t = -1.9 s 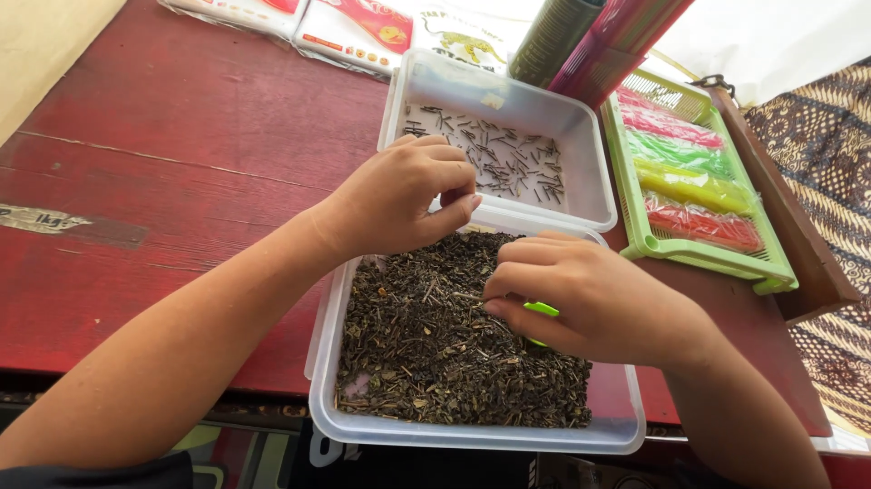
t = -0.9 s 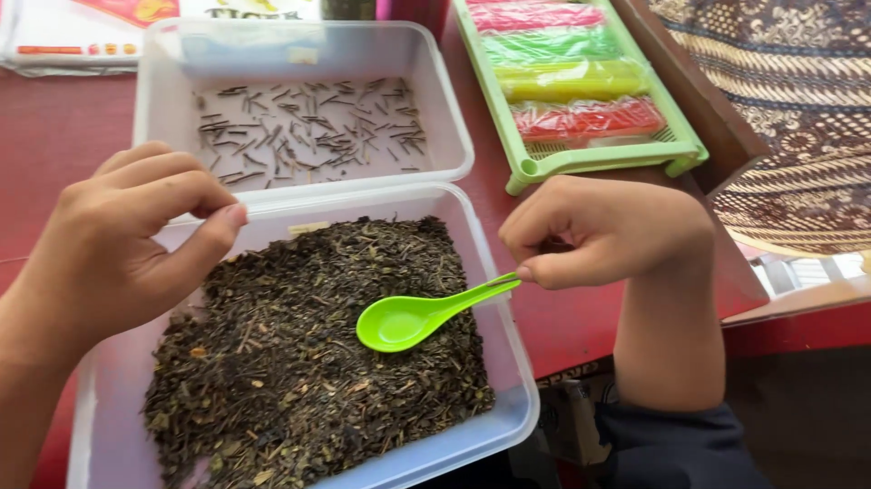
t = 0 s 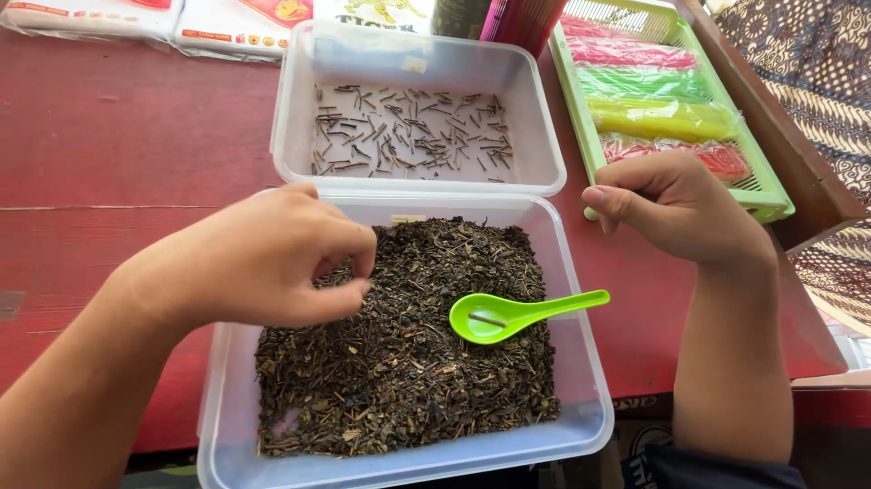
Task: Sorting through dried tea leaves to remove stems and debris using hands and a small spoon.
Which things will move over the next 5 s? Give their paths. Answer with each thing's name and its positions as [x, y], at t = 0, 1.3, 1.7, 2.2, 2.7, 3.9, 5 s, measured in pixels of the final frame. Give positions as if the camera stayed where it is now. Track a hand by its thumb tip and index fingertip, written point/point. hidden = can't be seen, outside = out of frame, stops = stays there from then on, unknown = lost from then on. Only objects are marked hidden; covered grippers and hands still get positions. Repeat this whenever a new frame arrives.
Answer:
thin brown tea stem: hidden hidden hidden hidden [543, 307] [488, 313] [488, 313]
left hand: [356, 290]/[343, 295] [364, 307]/[350, 311] [426, 306]/[410, 293] [435, 334]/[417, 320] [372, 320]/[366, 316] [360, 362]/[367, 328] [434, 323]/[422, 318]
right hand: [588, 194]/[613, 238] [593, 202]/[617, 237] [489, 314]/[479, 279] [462, 319]/[460, 308] [555, 307]/[572, 311] [596, 293]/[613, 290] [464, 313]/[466, 298]

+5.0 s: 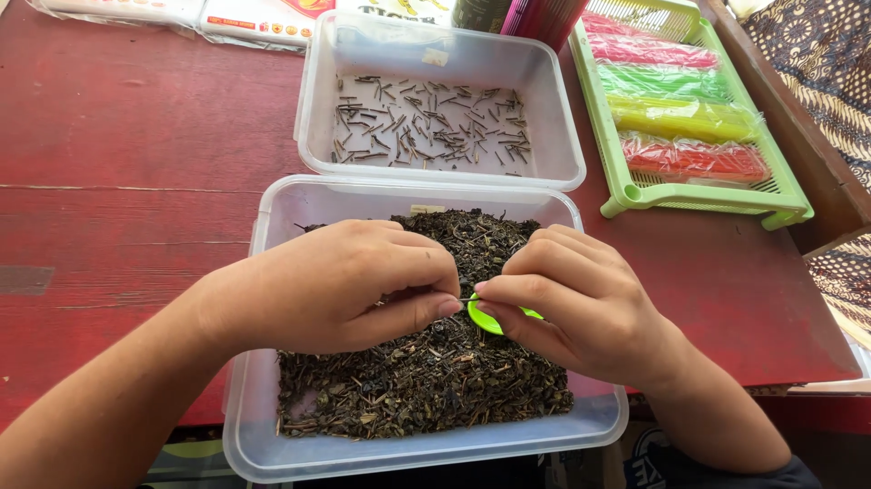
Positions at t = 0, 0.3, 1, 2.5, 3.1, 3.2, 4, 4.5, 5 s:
thin dark tea stem: [468, 300] [527, 331] [591, 298] hidden hidden hidden hidden hidden hidden
thin dark tea stem: hidden hidden hidden [470, 320] [485, 316] [504, 308] [521, 308] stops
left hand: [453, 312]/[440, 307] [419, 299]/[397, 296] [328, 314]/[311, 319] [476, 304]/[464, 307] [463, 314]/[453, 320] [468, 332]/[462, 332] [388, 288]/[381, 289] [380, 309]/[389, 305] [388, 301]/[378, 300]
right hand: [483, 303]/[485, 288] [545, 339]/[551, 332] [629, 296]/[639, 295] [457, 325]/[487, 298] [499, 326]/[501, 297] [524, 331]/[526, 311] [618, 289]/[624, 287] [615, 265]/[610, 257] [593, 264]/[591, 258]

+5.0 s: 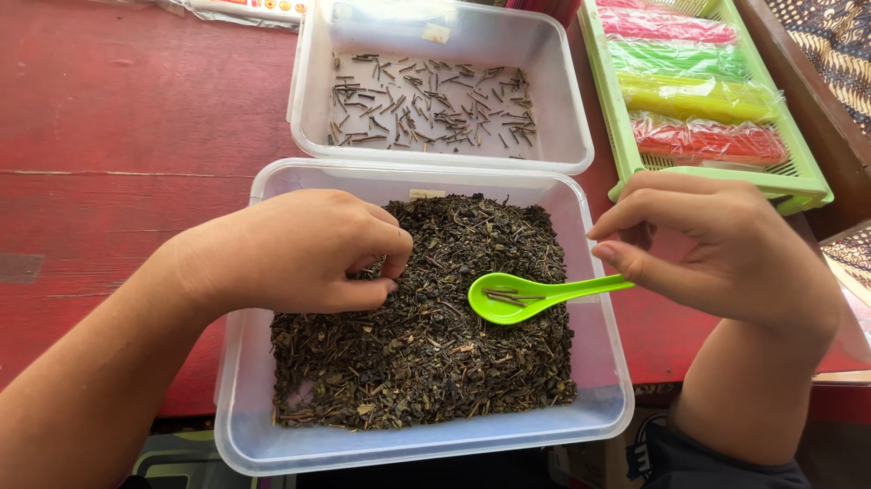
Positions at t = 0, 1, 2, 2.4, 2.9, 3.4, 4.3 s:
thin brown tea stem: hidden hidden [481, 341] [566, 285] [605, 279] hidden hidden
left hand: [386, 290]/[376, 288] [422, 376]/[415, 372] [461, 344]/[468, 335] [410, 293]/[407, 293] [394, 274]/[387, 280] [358, 263]/[351, 268] [382, 244]/[368, 245]
right hand: [600, 251]/[599, 245] [487, 371]/[478, 343] [494, 346]/[494, 332] [585, 297]/[592, 288] [625, 274]/[643, 276] [631, 249]/[661, 262] [567, 254]/[582, 265]

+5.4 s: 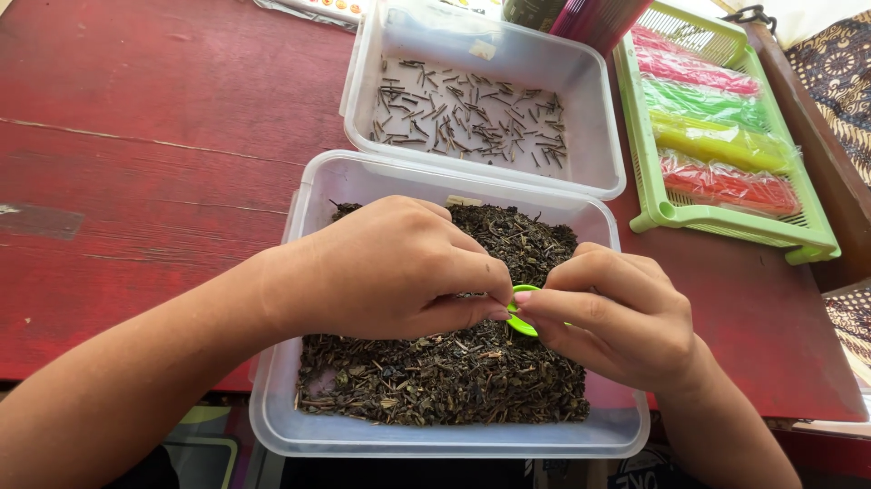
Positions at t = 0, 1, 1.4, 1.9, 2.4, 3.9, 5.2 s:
thin brown tea stem: [513, 310] [627, 305] [628, 305] hidden hidden hidden hidden
thin dark tea stem: hidden hidden hidden hidden hidden [615, 292] [601, 312]
left hand: [501, 313]/[499, 306] [392, 326]/[386, 318] [368, 316]/[363, 316] [378, 310]/[362, 316] [402, 323]/[363, 307] [433, 299]/[414, 288] [422, 246]/[416, 244]
right hand: [521, 308]/[522, 295] [645, 310]/[645, 310] [644, 314]/[646, 309] [637, 287]/[631, 276] [625, 281]/[628, 272] [639, 292]/[629, 292] [626, 323]/[641, 324]

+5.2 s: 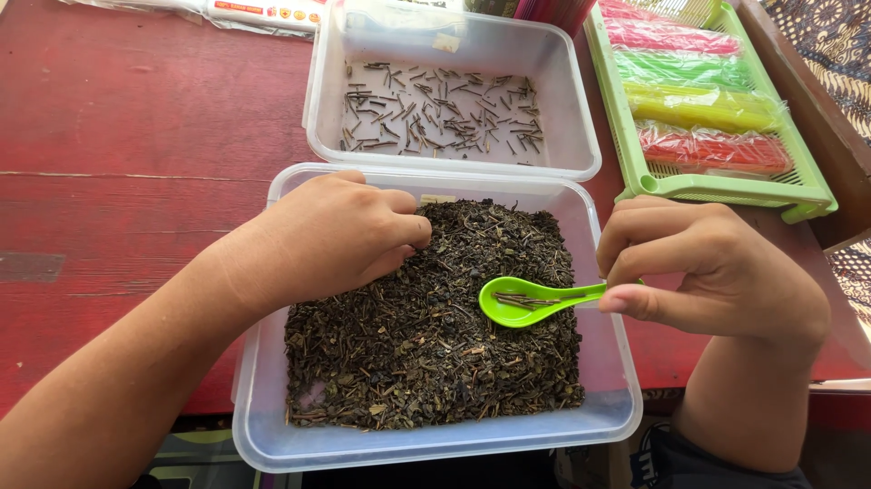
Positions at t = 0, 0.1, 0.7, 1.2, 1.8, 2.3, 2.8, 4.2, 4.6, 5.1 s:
thin dark tea stem: [578, 297] [547, 302] hidden hidden hidden hidden hidden hidden hidden hidden
left hand: [402, 249]/[395, 247] [400, 251]/[395, 247] [415, 238]/[407, 239] [460, 269]/[465, 271] [467, 255]/[458, 239] [395, 206]/[381, 198] [331, 271]/[308, 279] [338, 256]/[332, 265] [375, 275]/[373, 278] [377, 264]/[368, 263]
right hand: [602, 306]/[621, 305] [608, 312]/[620, 305] [598, 316]/[585, 283] [535, 358]/[492, 282] [531, 345]/[494, 301] [577, 344]/[569, 327] [586, 340]/[544, 311] [538, 324]/[546, 298] [525, 333]/[524, 303] [540, 323]/[533, 292]

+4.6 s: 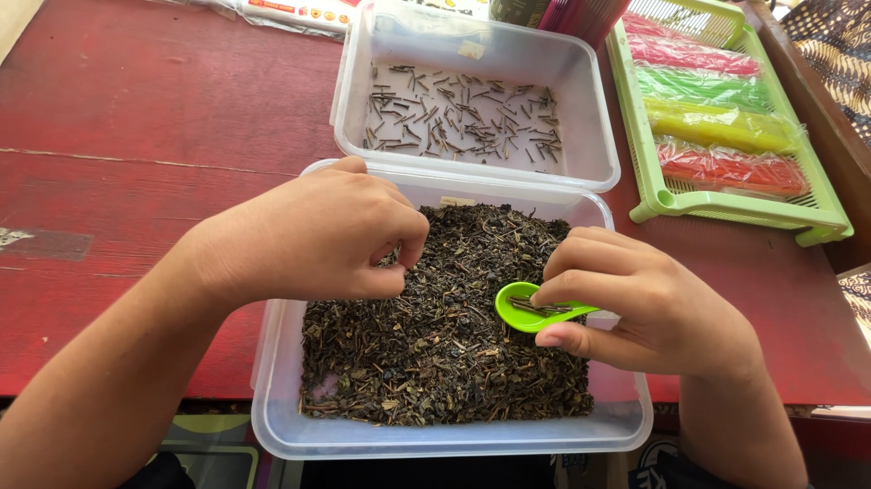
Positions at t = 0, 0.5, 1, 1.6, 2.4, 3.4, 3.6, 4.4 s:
left hand: [393, 273]/[389, 276] [394, 262]/[385, 260] [418, 295]/[427, 283] [422, 306]/[425, 304] [459, 293]/[471, 290] [463, 246]/[509, 140] [446, 226]/[491, 134] [416, 217]/[442, 203]
right hand: [541, 338]/[540, 308] [557, 329]/[550, 298] [557, 329]/[552, 297] [559, 323]/[553, 298] [555, 326]/[553, 298] [592, 303]/[569, 278] [577, 309]/[567, 303] [587, 297]/[574, 285]

